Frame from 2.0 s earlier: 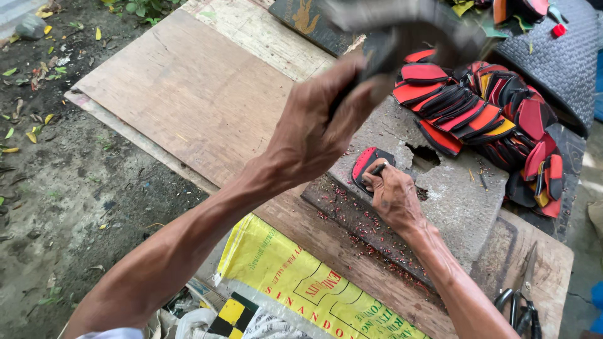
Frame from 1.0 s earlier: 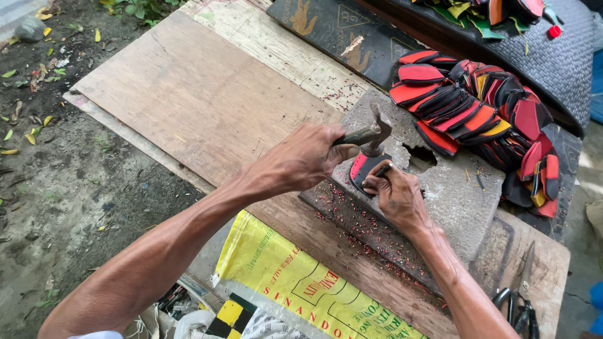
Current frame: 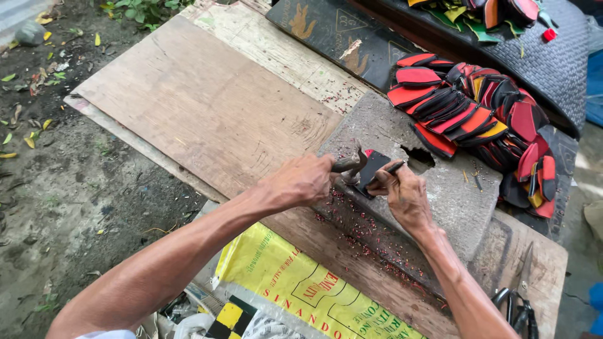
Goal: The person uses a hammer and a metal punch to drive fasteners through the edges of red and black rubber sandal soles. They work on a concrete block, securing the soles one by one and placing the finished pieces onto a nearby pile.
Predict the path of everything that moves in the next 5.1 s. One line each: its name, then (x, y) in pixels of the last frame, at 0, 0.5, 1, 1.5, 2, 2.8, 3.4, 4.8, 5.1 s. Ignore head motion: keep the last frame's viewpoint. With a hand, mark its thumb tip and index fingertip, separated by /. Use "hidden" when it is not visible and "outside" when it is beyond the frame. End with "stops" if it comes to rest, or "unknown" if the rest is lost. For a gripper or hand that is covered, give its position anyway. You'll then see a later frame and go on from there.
claw hammer with dark handle: (335, 168) (334, 162) (335, 161) (376, 109) (342, 156) (334, 156) (333, 158) (337, 164) (332, 160)
thin metal punch: (391, 169) (392, 174) (388, 173) (378, 173) (383, 170) (392, 174) (386, 177) (396, 173) (394, 176)
left hand: (327, 173)/(324, 172) (329, 170)/(327, 170) (335, 172)/(325, 172) (372, 128)/(354, 141) (341, 166)/(330, 171) (336, 167)/(324, 167) (337, 168)/(324, 168) (333, 174)/(322, 173) (336, 168)/(318, 169)
right hand: (381, 171)/(378, 176) (383, 175)/(378, 178) (379, 176)/(376, 175) (368, 176)/(372, 176) (372, 173)/(373, 172) (384, 177)/(380, 180) (376, 179)/(378, 179) (388, 174)/(385, 179) (389, 177)/(383, 182)

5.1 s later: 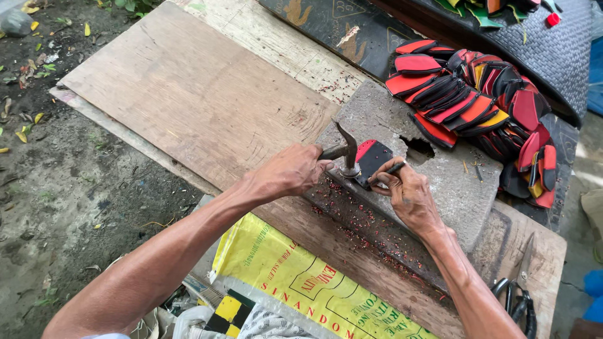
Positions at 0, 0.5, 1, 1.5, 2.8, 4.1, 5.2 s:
claw hammer with dark handle: (327, 154) (328, 154) (375, 154) (415, 85) (342, 162) (316, 174) (322, 184)
thin metal punch: (391, 169) (387, 173) (385, 177) (384, 171) (390, 165) hidden (438, 181)
red and black rubber sole piece: (372, 159) (373, 160) (374, 161) (374, 162) (378, 158) (402, 163) (224, 107)
left hand: (331, 163)/(313, 164) (331, 163)/(313, 166) (379, 159)/(356, 159) (396, 120)/(383, 125) (332, 175)/(331, 171) (364, 177)/(352, 156) (237, 114)/(225, 88)
right hand: (385, 172)/(379, 176) (381, 175)/(379, 178) (379, 178)/(375, 179) (383, 175)/(379, 176) (390, 170)/(377, 168) (431, 178)/(435, 173) (426, 180)/(425, 176)

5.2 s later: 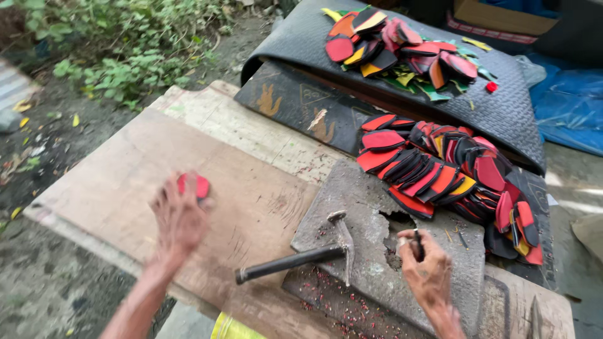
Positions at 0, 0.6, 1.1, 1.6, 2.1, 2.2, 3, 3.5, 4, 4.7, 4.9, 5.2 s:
claw hammer with dark handle: (301, 259) (232, 219) (225, 227) stops
thin metal punch: (417, 245) (497, 239) (483, 266) (501, 276) (506, 277) (506, 276) (502, 270) (503, 270) (505, 298) (483, 308) (484, 310) (468, 305)
gray concrete block with a hole: (391, 245) (391, 245) (392, 241) (384, 249) (388, 249) (389, 256) (391, 251) (391, 259) (393, 269) (390, 281) (387, 282) (372, 270)
left hand: (205, 200)/(191, 176) (242, 223)/(238, 215) (324, 220)/(302, 210) (338, 189)/(310, 160) (350, 190)/(328, 157) (350, 192)/(330, 161) (357, 178)/(345, 164) (354, 184)/(341, 170) (339, 217)/(323, 187) outside/(365, 303) (312, 306)/(274, 291) (294, 274)/(287, 244)
right hand: (406, 244)/(404, 240) (479, 235)/(488, 234) (469, 258)/(485, 252) (493, 274)/(504, 269) (496, 270)/(504, 272) (496, 272)/(502, 272) (495, 262)/(502, 259) (493, 267)/(501, 264) (495, 288)/(498, 287) (467, 296)/(484, 291) (468, 299)/(484, 293) (454, 295)/(468, 288)

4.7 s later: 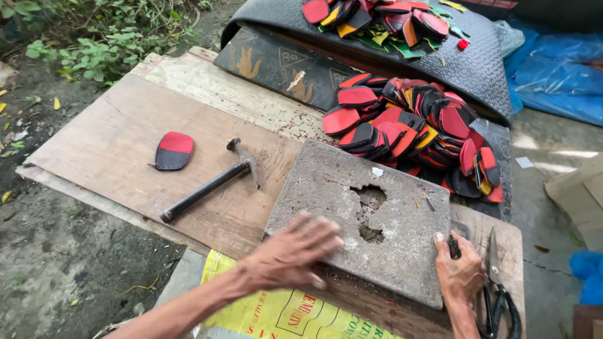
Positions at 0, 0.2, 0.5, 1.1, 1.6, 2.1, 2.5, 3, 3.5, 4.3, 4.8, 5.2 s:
thin metal punch: (453, 248) (454, 248) (440, 245) (398, 146) (390, 141) (382, 136) (376, 132) (393, 158) (403, 172) (353, 217) (352, 220) (335, 215)
gray concrete block with a hole: (363, 217) (363, 221) (351, 216) (357, 222) (349, 212) stops
small stack of red and black soles: (364, 139) (364, 139) (364, 139) (364, 139) (364, 139) (368, 127) (350, 143) (330, 170) stops
red and black rubber sole piece: hidden hidden hidden hidden hidden hidden (343, 132) (300, 168) (252, 186) (296, 227) (303, 224) (300, 223)
left hand: (326, 290)/(341, 237) (296, 247)/(262, 239) (278, 221)/(271, 196) (287, 212)/(281, 189) (300, 219)/(294, 195) (353, 143)/(361, 127) (341, 144)/(338, 116) (297, 163)/(291, 150) (243, 189)/(234, 176) (279, 226)/(278, 223) (277, 222)/(280, 218) (281, 211)/(286, 205)
right hand: (439, 238)/(455, 233) (440, 239)/(455, 234) (427, 238)/(440, 232) (388, 148)/(395, 145) (374, 114)/(388, 98) (363, 132)/(388, 132) (365, 140)/(369, 131) (386, 152)/(384, 155) (397, 164)/(392, 168) (333, 222)/(341, 216) (348, 218)/(337, 218) (314, 225)/(323, 216)

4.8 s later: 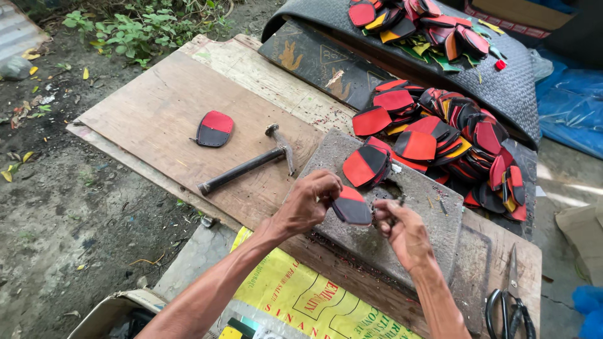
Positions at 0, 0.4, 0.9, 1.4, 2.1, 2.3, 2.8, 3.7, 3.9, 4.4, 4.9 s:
claw hammer with dark handle: (250, 166) (250, 166) (250, 166) (250, 166) (250, 166) (250, 166) (264, 155) (317, 188) (314, 116) (308, 181) (304, 177)
thin metal punch: (397, 209) (383, 202) (400, 198) (378, 204) (353, 202) (349, 201) (344, 200) (337, 204) (335, 204) (346, 200) (346, 201)
left hand: (329, 199)/(334, 195) (331, 191)/(334, 187) (329, 207)/(332, 193) (322, 214)/(331, 197) (316, 210)/(329, 194) (282, 170)/(281, 156) (269, 162)/(255, 162) (324, 198)/(310, 194) (321, 155)/(317, 158) (314, 191)/(295, 194) (309, 187)/(294, 190)
right hand: (393, 207)/(381, 206) (362, 208)/(369, 202) (395, 196)/(384, 202) (357, 211)/(367, 204) (341, 204)/(342, 205) (337, 204)/(338, 207) (334, 204)/(334, 206) (328, 209)/(333, 206) (327, 210)/(333, 209) (336, 207)/(340, 207) (341, 207)/(340, 210)

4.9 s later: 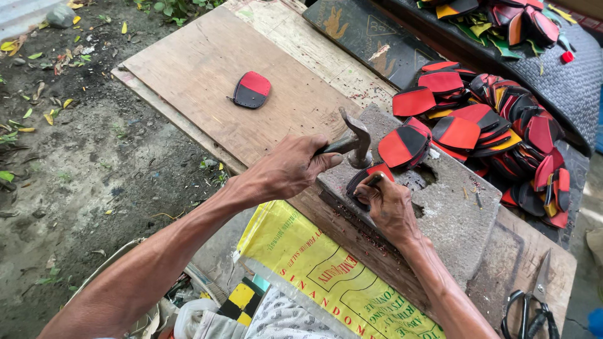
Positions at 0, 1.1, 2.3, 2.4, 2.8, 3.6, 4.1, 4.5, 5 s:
claw hammer with dark handle: (334, 148) (337, 163) (331, 144) (337, 146) (366, 75) (348, 162) (379, 135) (358, 170) (343, 160)
thin metal punch: (372, 180) (386, 184) (378, 186) (378, 186) (371, 184) (381, 184) (376, 189) (377, 186) (378, 182)
left hand: (340, 158)/(322, 160) (347, 183)/(332, 170) (344, 156)/(320, 159) (347, 157)/(325, 162) (366, 116)/(362, 124) (350, 176)/(335, 170) (380, 154)/(368, 149) (346, 178)/(331, 177) (343, 171)/(330, 170)
right hand: (366, 185)/(364, 188) (379, 179)/(376, 183) (371, 187)/(368, 189) (370, 188)/(368, 189) (360, 186)/(366, 188) (375, 188)/(373, 190) (367, 193)/(370, 192) (366, 196)/(368, 188) (367, 186)/(370, 185)

